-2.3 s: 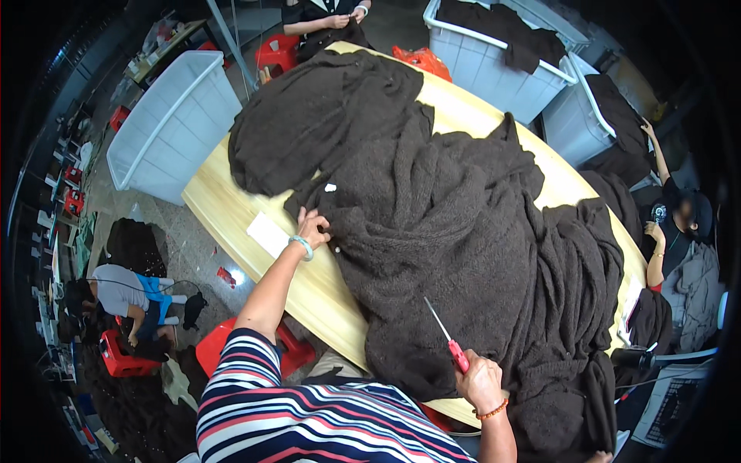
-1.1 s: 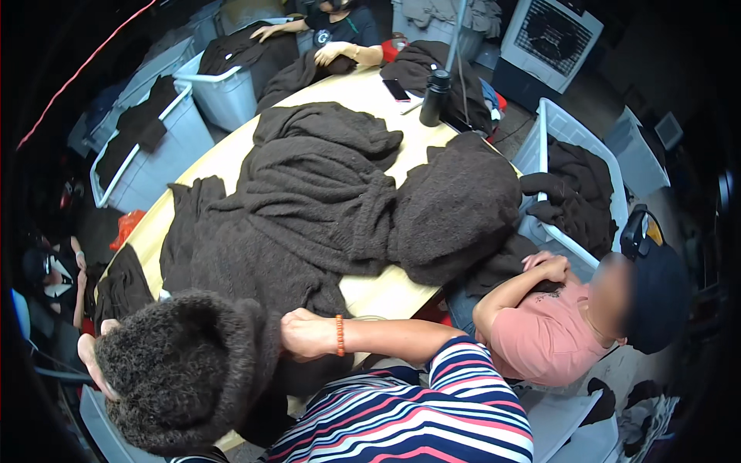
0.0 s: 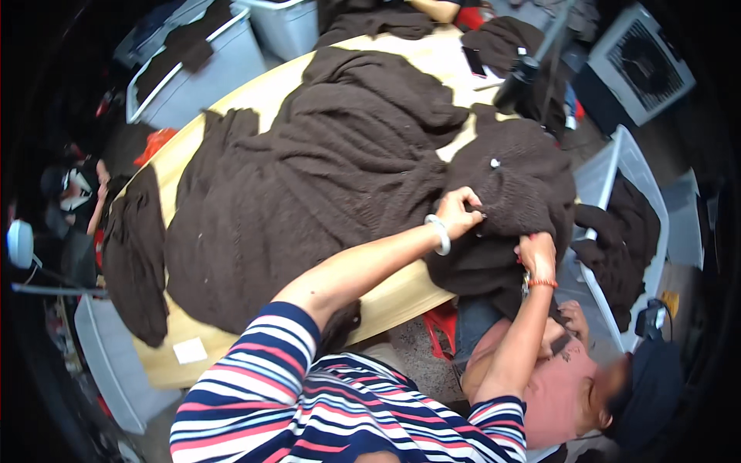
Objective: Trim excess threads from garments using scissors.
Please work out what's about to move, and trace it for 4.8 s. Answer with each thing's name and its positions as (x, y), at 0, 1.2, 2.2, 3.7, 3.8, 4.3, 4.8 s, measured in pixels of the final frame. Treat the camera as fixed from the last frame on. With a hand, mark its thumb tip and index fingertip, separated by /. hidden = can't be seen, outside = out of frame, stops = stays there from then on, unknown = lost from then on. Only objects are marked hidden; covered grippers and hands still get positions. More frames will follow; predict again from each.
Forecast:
red-handled air blow gun: (520, 257) (270, 303) (225, 244) (252, 267) (243, 265) (198, 232) (234, 257)
dark brown knit cardigan: (507, 203) (453, 234) stops
dark brown knit cardigan: (266, 237) (266, 237) (280, 263) (237, 263) (236, 264) (203, 287) (226, 271)
left hand: (483, 215)/(479, 207) (237, 324)/(228, 317) (223, 305)/(217, 290) (207, 333)/(174, 313) (203, 337)/(174, 316) (116, 343)/(114, 320) (202, 328)/(177, 309)
right hand: (526, 240)/(525, 251) (276, 313)/(274, 302) (227, 263)/(233, 256) (250, 283)/(259, 274) (240, 284)/(250, 273) (199, 262)/(201, 248) (235, 277)/(239, 265)

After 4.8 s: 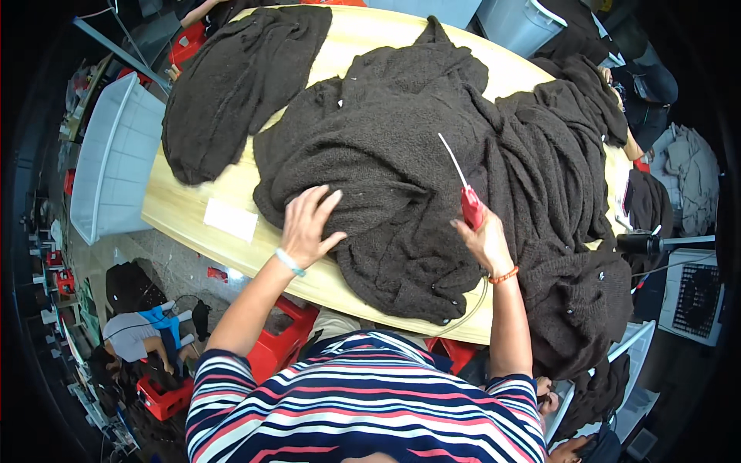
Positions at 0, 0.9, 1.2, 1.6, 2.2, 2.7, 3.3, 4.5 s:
red-handled air blow gun: (470, 203) (425, 250) (403, 253) (410, 259) (420, 258) (410, 258) (390, 264) (362, 283)
dark brown knit cardigan: (376, 179) (402, 167) (382, 172) (377, 181) (375, 177) (372, 175) (365, 184) (353, 191)
left hand: (338, 231)/(333, 190) (374, 185)/(364, 185) (361, 188)/(356, 184) (340, 213)/(335, 200) (370, 201)/(363, 196) (358, 203)/(350, 196) (327, 215)/(325, 211) (297, 250)/(300, 242)
right hand: (455, 220)/(467, 213) (423, 266)/(434, 263) (403, 267)/(416, 264) (408, 271)/(419, 263) (417, 271)/(429, 268) (410, 270)/(422, 266) (392, 277)/(403, 271) (368, 297)/(378, 289)

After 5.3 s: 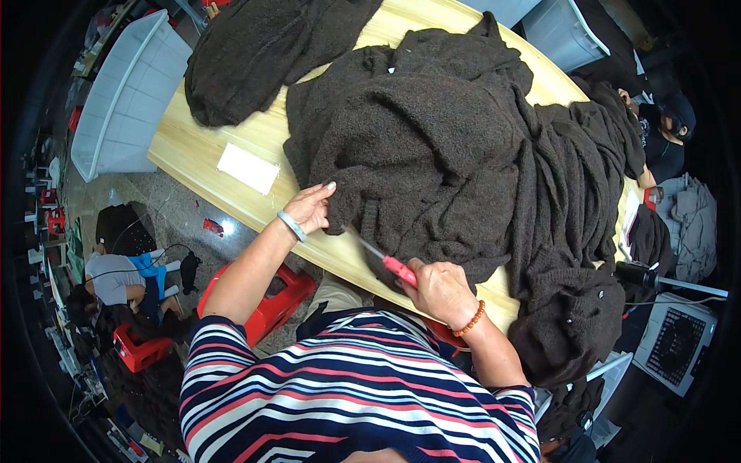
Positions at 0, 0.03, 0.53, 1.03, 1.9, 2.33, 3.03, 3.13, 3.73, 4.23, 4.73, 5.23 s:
red-handled air blow gun: (396, 267) (399, 263) (401, 271) (436, 247) (459, 104) (541, 249) (463, 297) (468, 295) (470, 299) (463, 317) (467, 320) (462, 344)
dark brown knit cardigan: (411, 156) (411, 156) (413, 159) (412, 160) (386, 151) (428, 179) (447, 200) (447, 200) (442, 199) (436, 203) (438, 210) (438, 215)
left hand: (332, 186)/(339, 185) (333, 187)/(339, 186) (338, 199)/(346, 195) (353, 265)/(341, 267) (288, 167)/(283, 152) (372, 277)/(366, 260) (424, 203)/(423, 200) (425, 205)/(423, 203) (414, 248)/(409, 236) (410, 253)/(403, 243) (417, 298)/(407, 270) (416, 288)/(411, 272)
right hand: (406, 279)/(417, 272) (408, 276)/(418, 271) (409, 282)/(420, 275) (437, 262)/(447, 253) (454, 127)/(458, 120) (528, 261)/(533, 259) (463, 309)/(472, 303) (466, 310)/(476, 304) (473, 311)/(480, 307) (467, 331)/(475, 323) (472, 332)/(477, 325) (470, 354)/(475, 348)

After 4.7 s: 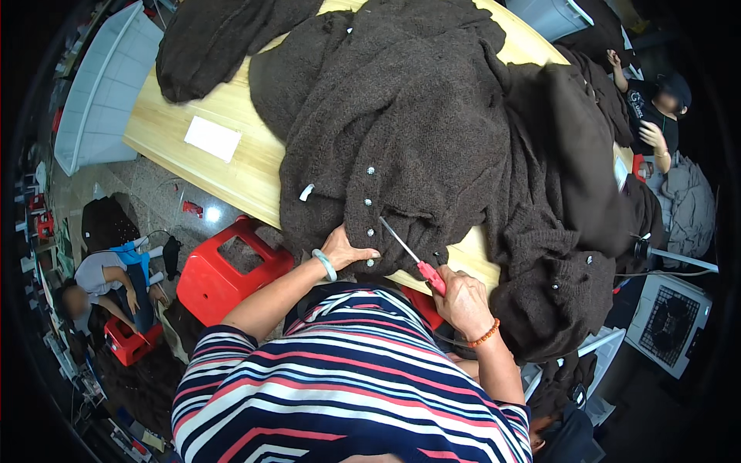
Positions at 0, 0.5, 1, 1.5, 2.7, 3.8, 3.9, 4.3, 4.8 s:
red-handled air blow gun: (430, 274) (427, 304) (437, 282) (427, 260) (441, 273) (475, 251) (472, 246) (436, 191) (408, 107)
dark brown knit cardigan: (396, 156) (395, 162) (401, 157) (404, 157) (388, 163) (241, 77) (159, 89) (84, 124) outside
left hand: (376, 252)/(366, 224) (374, 241)/(370, 225) (370, 218)/(348, 193) (376, 181)/(375, 177) (320, 252)/(268, 214) unknown
right hand: (437, 289)/(443, 281) (436, 315)/(443, 309) (444, 297)/(446, 286) (438, 275)/(444, 267) (445, 285)/(453, 281) (474, 264)/(482, 261) (472, 258)/(479, 255) (435, 201)/(442, 199) (395, 112)/(412, 128)

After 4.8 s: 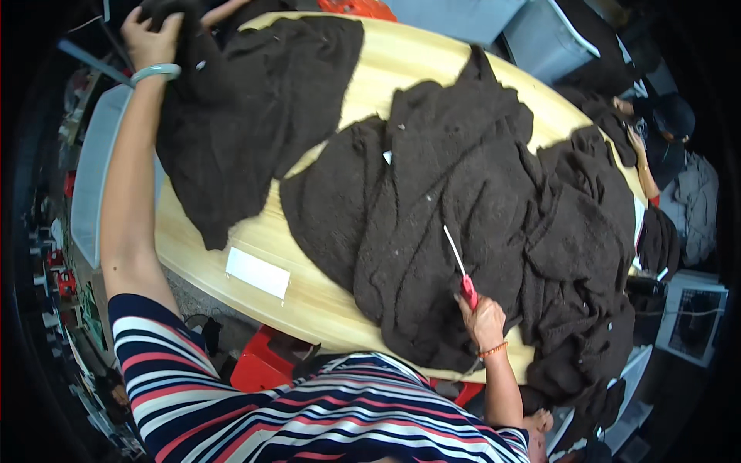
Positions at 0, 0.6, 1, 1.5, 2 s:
red-handled air blow gun: (468, 288) (483, 297) (465, 280) (434, 301) (444, 315)
dark brown knit cardigan: (237, 122) (276, 127) stops
left hand: (174, 15)/(141, 8) (433, 211)/(423, 191) (421, 209)/(417, 203) (413, 208)/(406, 205) (390, 254)/(385, 248)
right hand: (458, 297)/(471, 306) (482, 309)/(493, 304) (469, 293)/(474, 291) (437, 316)/(448, 311) (452, 324)/(458, 321)

